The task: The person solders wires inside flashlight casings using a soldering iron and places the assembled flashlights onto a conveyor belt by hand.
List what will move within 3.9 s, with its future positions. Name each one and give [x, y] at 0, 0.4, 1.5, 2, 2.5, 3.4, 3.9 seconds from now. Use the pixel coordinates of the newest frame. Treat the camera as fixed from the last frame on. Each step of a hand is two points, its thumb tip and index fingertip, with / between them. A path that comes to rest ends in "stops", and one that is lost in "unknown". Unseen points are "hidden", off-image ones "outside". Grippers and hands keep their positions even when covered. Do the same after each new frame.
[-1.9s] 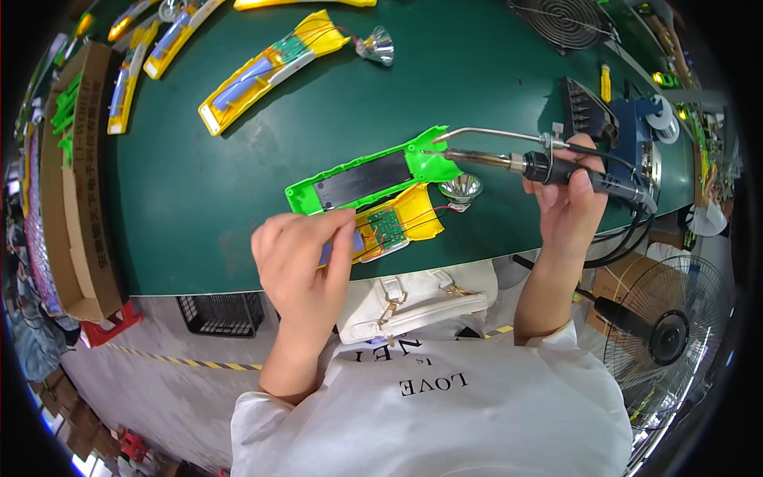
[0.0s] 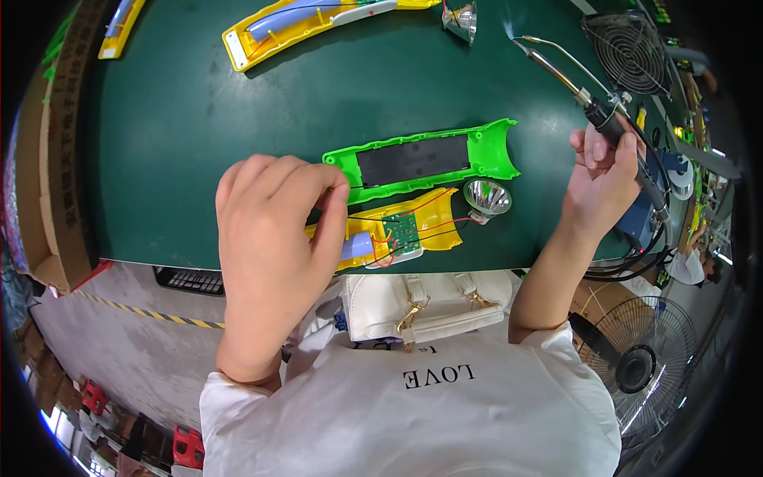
soldering iron: [608, 125] [603, 125] [506, 171] [503, 170] [501, 170] [557, 157] [560, 132]
right hand: [628, 136]/[613, 113] [624, 135]/[608, 113] [506, 166]/[502, 154] [505, 164]/[503, 153] [503, 165]/[501, 154] [574, 148]/[555, 130] [578, 131]/[552, 112]

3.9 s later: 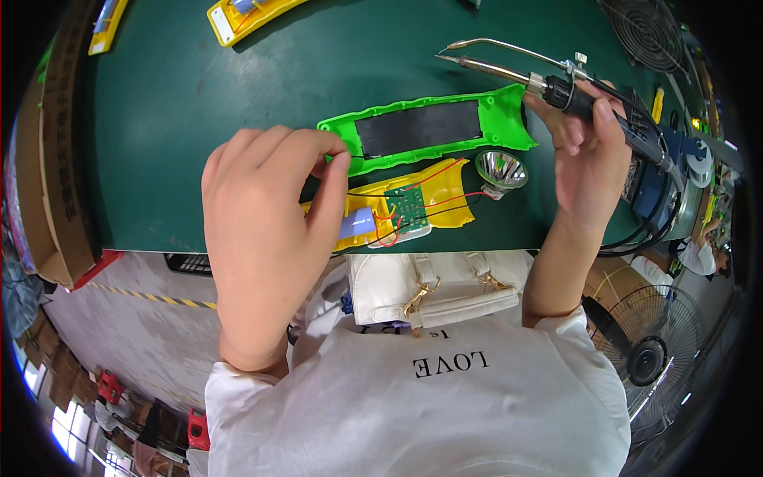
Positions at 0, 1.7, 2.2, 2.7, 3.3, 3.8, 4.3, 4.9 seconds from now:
soldering iron: [579, 104] [576, 182] [572, 180] [572, 180] [610, 184] [594, 181] [591, 172] [593, 175]
green flashlight casing half: [426, 128] [415, 126] [415, 126] [415, 126] [415, 126] [415, 126] [415, 126] [397, 145]
left hand: [325, 161]/[322, 156] [393, 178]/[395, 176] [396, 176]/[398, 174] [396, 172]/[396, 172] [393, 162]/[395, 162] [390, 148]/[386, 147] [389, 145]/[379, 141] [346, 162]/[351, 126]
right hand: [599, 104]/[571, 82] [556, 183]/[562, 156] [556, 181]/[563, 153] [553, 182]/[558, 154] [624, 189]/[620, 158] [599, 181]/[598, 170] [593, 170]/[591, 160] [599, 175]/[596, 163]

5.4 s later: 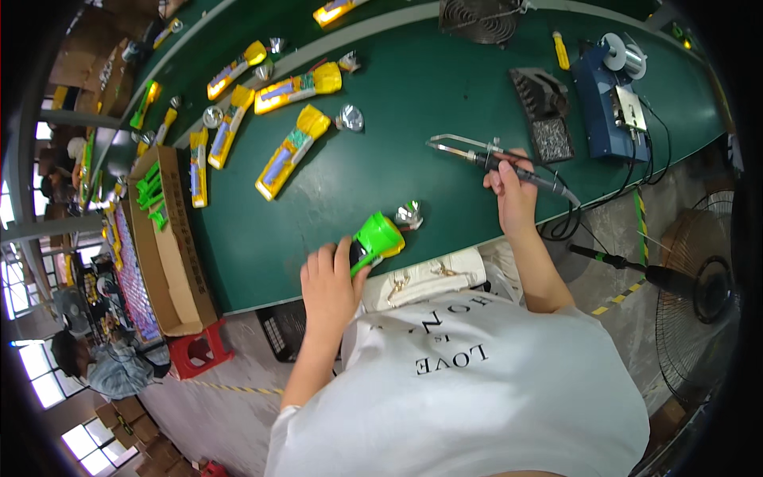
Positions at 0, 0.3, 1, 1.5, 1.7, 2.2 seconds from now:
soldering iron: [501, 166] [513, 184] [506, 202] [528, 194] [565, 183] [555, 194]
green flashlight casing half: [361, 248] [347, 226] outside stops
yellow flashlight casing half with battery and reflector: [374, 255] [358, 236] outside stops
yellow flashlight casing half with battery and reflector: [339, 8] [339, 8] [339, 8] [365, 31] [391, 168] [381, 218]
left hand: [369, 272]/[345, 238] [348, 259]/[326, 216] outside [365, 49]/[355, 17] [386, 188]/[384, 144] outside
right hand: [501, 161]/[497, 155] [507, 182]/[507, 174] [499, 206]/[505, 199] [532, 197]/[531, 196] [569, 187]/[566, 180] [561, 196]/[556, 185]

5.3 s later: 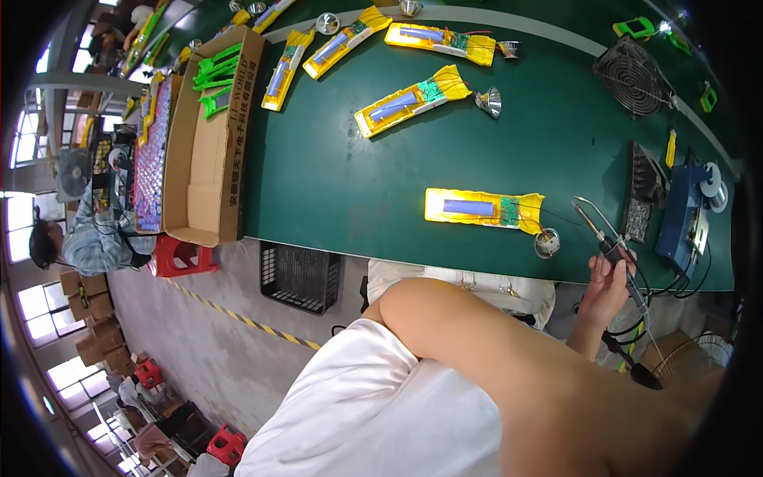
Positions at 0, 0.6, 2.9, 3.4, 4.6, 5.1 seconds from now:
soldering iron: [614, 254] [614, 251] [610, 241] [609, 255] [611, 251] [635, 242]
green flashlight casing half: [216, 104] [216, 104] [216, 104] [216, 104] [209, 103] [340, 159]
right hand: [621, 261]/[618, 244] [621, 260]/[617, 245] [618, 249]/[613, 236] [616, 261]/[614, 248] [619, 255]/[617, 242] [643, 251]/[640, 237]

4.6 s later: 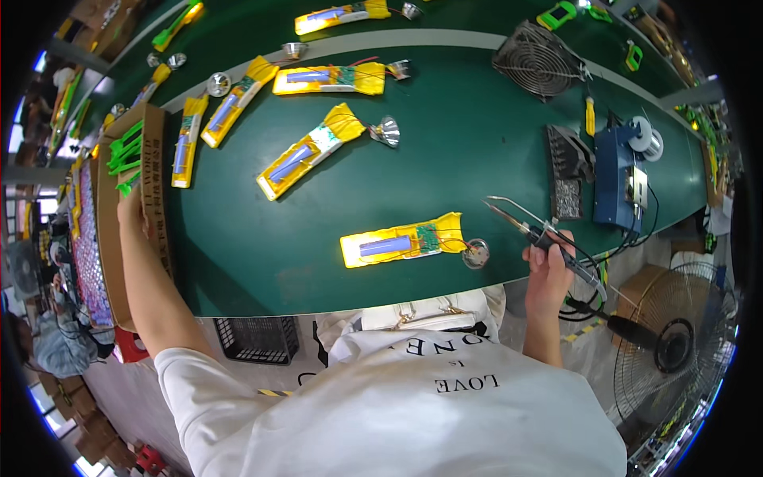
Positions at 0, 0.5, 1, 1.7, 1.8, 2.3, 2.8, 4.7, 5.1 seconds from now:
soldering iron: [546, 243] [571, 226] [578, 238] [546, 224] [515, 217] [463, 199] [447, 203] [441, 206] [439, 204]
green flashlight casing half: [129, 184] [257, 229] [403, 202] [393, 203] stops
left hand: [138, 180]/[142, 194] [225, 233]/[224, 217] [388, 193]/[392, 180] [379, 247]/[377, 240] [360, 245]/[357, 238] [355, 238]/[350, 231] [346, 228]/[343, 221] unknown
right hand: [556, 244]/[550, 232] [581, 232]/[575, 219] [589, 242]/[582, 229] [553, 219]/[546, 206] [522, 217]/[519, 205] [464, 199]/[465, 187] [446, 202]/[446, 190] [431, 206]/[433, 194] [432, 206]/[432, 193]

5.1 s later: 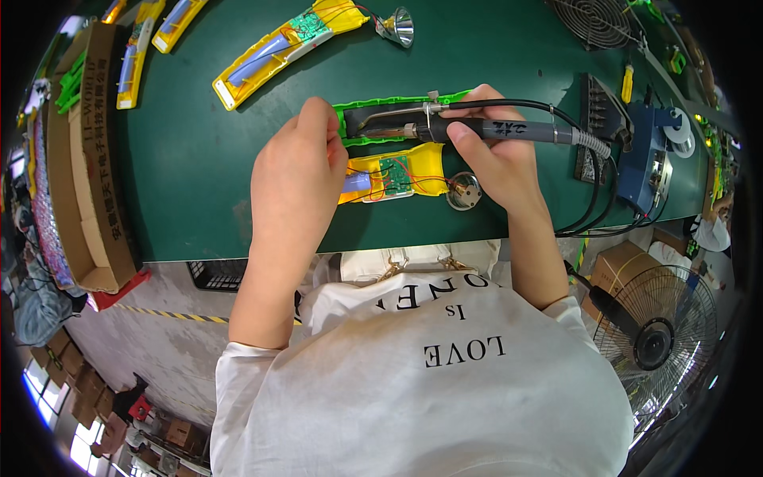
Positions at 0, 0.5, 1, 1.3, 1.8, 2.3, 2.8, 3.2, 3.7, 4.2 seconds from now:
soldering iron: [460, 130] [462, 130] [462, 130] [486, 127] [529, 112] [503, 102] [550, 139] [511, 159] [497, 156] [496, 154]
green flashlight casing half: [393, 118] [393, 118] [393, 118] [393, 118] [393, 118] [376, 122] [383, 116] stops
left hand: [331, 141]/[324, 129] [331, 142]/[324, 130] [330, 142]/[324, 128] [330, 143]/[326, 129] [329, 142]/[323, 133] [394, 177]/[400, 162] [378, 152]/[374, 150] [378, 143]/[376, 143] [375, 143]/[370, 143] [374, 142]/[369, 142]
right hand: [451, 131]/[452, 114] [448, 128]/[455, 112] [449, 129]/[454, 115] [474, 126]/[475, 114] [538, 108]/[527, 100] [506, 96]/[498, 88] [555, 135]/[548, 121] [500, 158]/[508, 141] [480, 154]/[490, 141] [480, 155]/[485, 139]

